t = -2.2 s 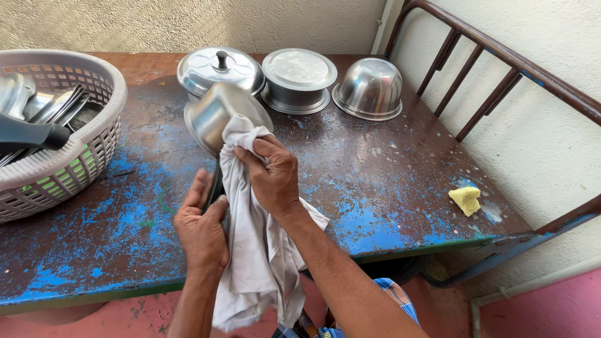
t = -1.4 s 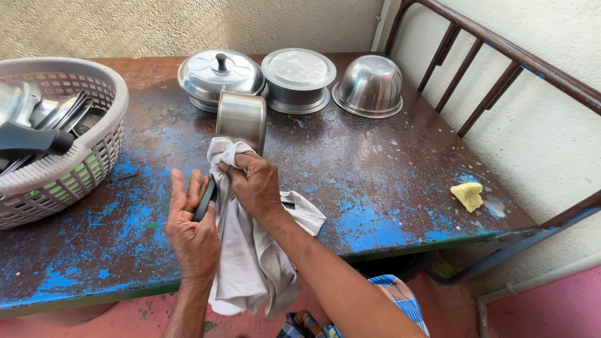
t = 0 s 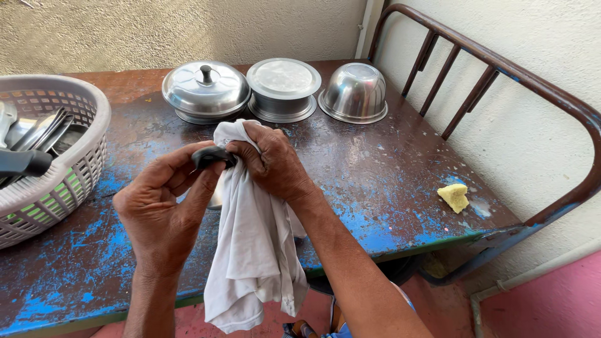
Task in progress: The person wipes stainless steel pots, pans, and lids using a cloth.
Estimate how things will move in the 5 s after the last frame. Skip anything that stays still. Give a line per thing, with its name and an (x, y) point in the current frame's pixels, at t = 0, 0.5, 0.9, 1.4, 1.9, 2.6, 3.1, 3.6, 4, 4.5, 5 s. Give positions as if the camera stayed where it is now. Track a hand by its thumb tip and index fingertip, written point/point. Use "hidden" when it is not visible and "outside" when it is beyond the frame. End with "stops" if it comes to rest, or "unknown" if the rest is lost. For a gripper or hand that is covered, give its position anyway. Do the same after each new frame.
steel saucepan with black handle: (218, 188) (211, 199) (198, 184) (205, 172) (215, 174) (213, 171) (211, 170) (210, 170) (205, 179) (206, 181) (202, 179)
white cloth: (252, 230) (251, 226) (222, 238) (227, 214) (235, 230) (234, 223) (231, 224) (243, 216) (230, 225) (236, 222) (228, 218)
left hand: (217, 168)/(201, 142) (212, 171)/(200, 177) (191, 160)/(190, 158) (187, 157)/(183, 141) (189, 164)/(187, 143) (188, 159)/(184, 140) (189, 161)/(185, 144) (187, 161)/(182, 144) (187, 159)/(184, 142) (188, 164)/(178, 146) (183, 169)/(175, 150)
right hand: (231, 144)/(237, 136) (237, 130)/(231, 132) (201, 170)/(204, 154) (200, 120)/(207, 123) (218, 147)/(220, 150) (219, 143)/(220, 137) (219, 190)/(221, 174) (271, 144)/(259, 146) (230, 169)/(217, 160) (234, 156)/(224, 148) (217, 180)/(212, 161)

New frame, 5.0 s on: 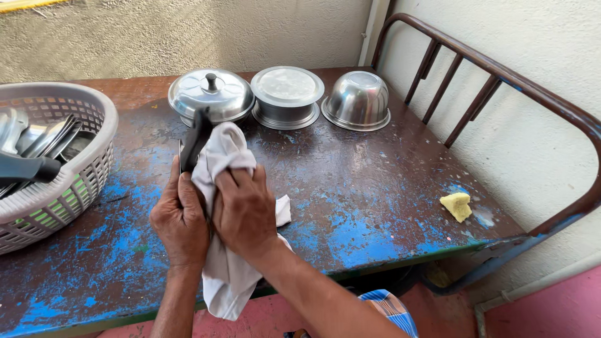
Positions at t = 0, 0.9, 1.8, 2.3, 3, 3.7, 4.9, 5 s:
left hand: (187, 176)/(179, 157) (182, 171)/(183, 152) (186, 169)/(188, 154) (186, 173)/(185, 155) (181, 164)/(186, 151) (182, 162)/(187, 149) (186, 183)/(202, 209) (184, 180)/(202, 208)
right hand: (220, 187)/(216, 168) (204, 133)/(204, 137) (213, 152)/(215, 153) (206, 134)/(207, 138) (200, 129)/(199, 134) (213, 137)/(217, 143) (208, 143)/(212, 148) (202, 137)/(207, 144)

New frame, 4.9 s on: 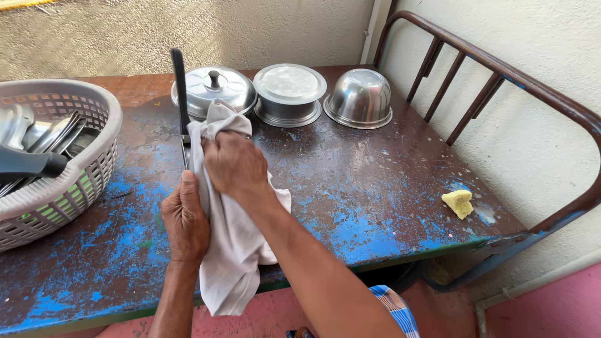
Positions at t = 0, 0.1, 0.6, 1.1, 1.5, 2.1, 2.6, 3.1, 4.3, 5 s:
steel saucepan with black handle: (205, 174) (203, 172) (201, 170) (203, 167) (205, 168) (198, 168) (199, 174) (187, 158) (219, 173) (211, 162)
white cloth: (233, 216) (228, 216) (227, 214) (222, 220) (232, 219) (225, 220) (227, 216) (231, 227) (269, 226) (247, 236)
left hand: (186, 176)/(201, 202) (184, 173)/(201, 201) (177, 165)/(196, 193) (178, 165)/(200, 188) (174, 166)/(196, 197) (178, 165)/(209, 176) (175, 174)/(199, 187) (121, 170)/(138, 152) (164, 163)/(190, 158) (155, 170)/(184, 161)
right hand: (207, 137)/(211, 143) (201, 131)/(206, 139) (204, 136)/(206, 147) (206, 154)/(207, 151) (205, 225)/(202, 194) (216, 145)/(217, 150) (220, 139)/(217, 146) (218, 186)/(211, 178) (259, 160)/(244, 157) (246, 157)/(233, 155)

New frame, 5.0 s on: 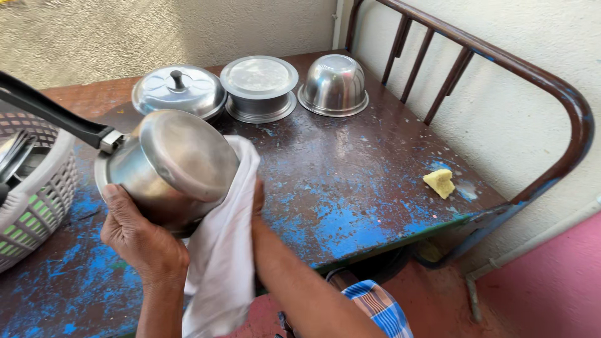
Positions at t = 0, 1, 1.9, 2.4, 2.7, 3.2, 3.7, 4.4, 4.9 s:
steel saucepan with black handle: (171, 172) (145, 176) (159, 196) (172, 191) (181, 196) (170, 207) (174, 209) (176, 207) (165, 209)
white cloth: (224, 244) (193, 219) (166, 145) (178, 202) (178, 219) (180, 223) (182, 235) (185, 250) (165, 244)
left hand: (102, 188)/(139, 174) (137, 182)/(156, 189) (208, 220)/(204, 219) (207, 241)/(200, 233) (164, 237)/(168, 231) (132, 210)/(126, 196) (124, 208)/(120, 193) (118, 213)/(116, 198) (101, 216)/(108, 204)
right hand: (212, 161)/(200, 159) (192, 150)/(182, 152) outside (144, 198)/(159, 178) (162, 214)/(175, 208) (173, 238)/(167, 222) (145, 241)/(151, 230) (153, 245)/(162, 233) (127, 216)/(127, 216)

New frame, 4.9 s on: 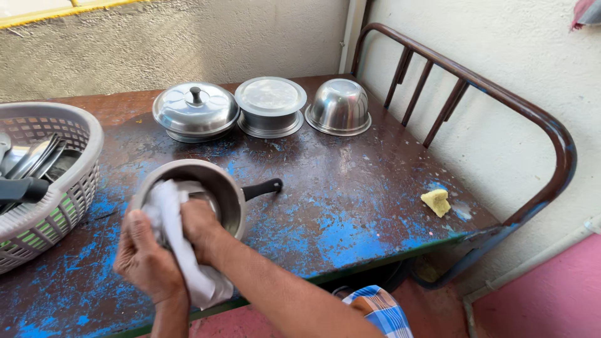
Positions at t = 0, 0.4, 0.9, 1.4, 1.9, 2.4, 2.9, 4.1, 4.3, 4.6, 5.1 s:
steel saucepan with black handle: (190, 208) (187, 209) (187, 209) (175, 210) (186, 206) (192, 198) (186, 207) (192, 205) (191, 207) (189, 207) (202, 204)
white cloth: (183, 242) (192, 222) (215, 249) (218, 214) (177, 214) (218, 217) (201, 212) (201, 249) (191, 243) (208, 249) (209, 224)
left hand: (136, 211)/(141, 201) (164, 215)/(145, 190) (154, 214)/(150, 201) (141, 216)/(129, 196) (171, 229)/(141, 193) (170, 228)/(143, 189) (169, 229)/(145, 188) (147, 210)/(144, 195) (144, 213)/(151, 200) (145, 215)/(145, 198) (162, 204)/(155, 190)
right hand: (152, 214)/(151, 214) (183, 233)/(171, 215) (182, 232)/(186, 219) (202, 198)/(198, 184) (155, 207)/(139, 187) (199, 182)/(210, 162) (189, 182)/(178, 154) (182, 232)/(185, 212) (166, 209)/(184, 194) (188, 245)/(172, 239) (199, 188)/(199, 179)

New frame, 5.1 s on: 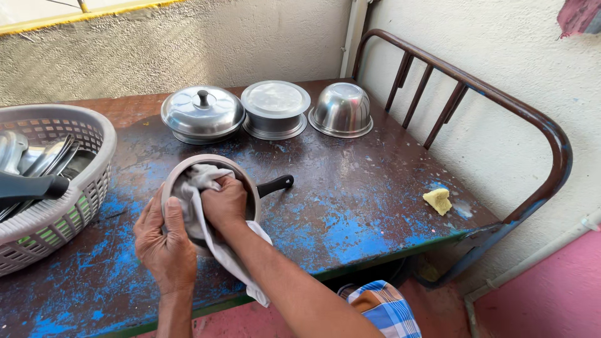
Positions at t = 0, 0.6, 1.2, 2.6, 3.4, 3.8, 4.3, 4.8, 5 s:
steel saucepan with black handle: (210, 203) (203, 205) (200, 203) (206, 211) (204, 203) (202, 202) (193, 208) (193, 198) (199, 191)
white cloth: (214, 223) (251, 198) (207, 222) (237, 224) (232, 253) (211, 260) (263, 203) (250, 229) (262, 211)
left hand: (173, 202)/(166, 189) (175, 210)/(155, 184) (172, 225)/(160, 191) (175, 219)/(162, 193) (168, 214)/(155, 193) (164, 206)/(155, 194) (157, 208)/(148, 196) (161, 209)/(151, 197) (169, 205)/(149, 186)
right hand: (205, 188)/(205, 180) (226, 162)/(221, 159) (188, 160)/(190, 150) (199, 212)/(187, 201) (204, 224)/(206, 207) (183, 226)/(182, 225) (295, 153)/(293, 142) (261, 176)/(250, 176) (266, 147)/(255, 147)

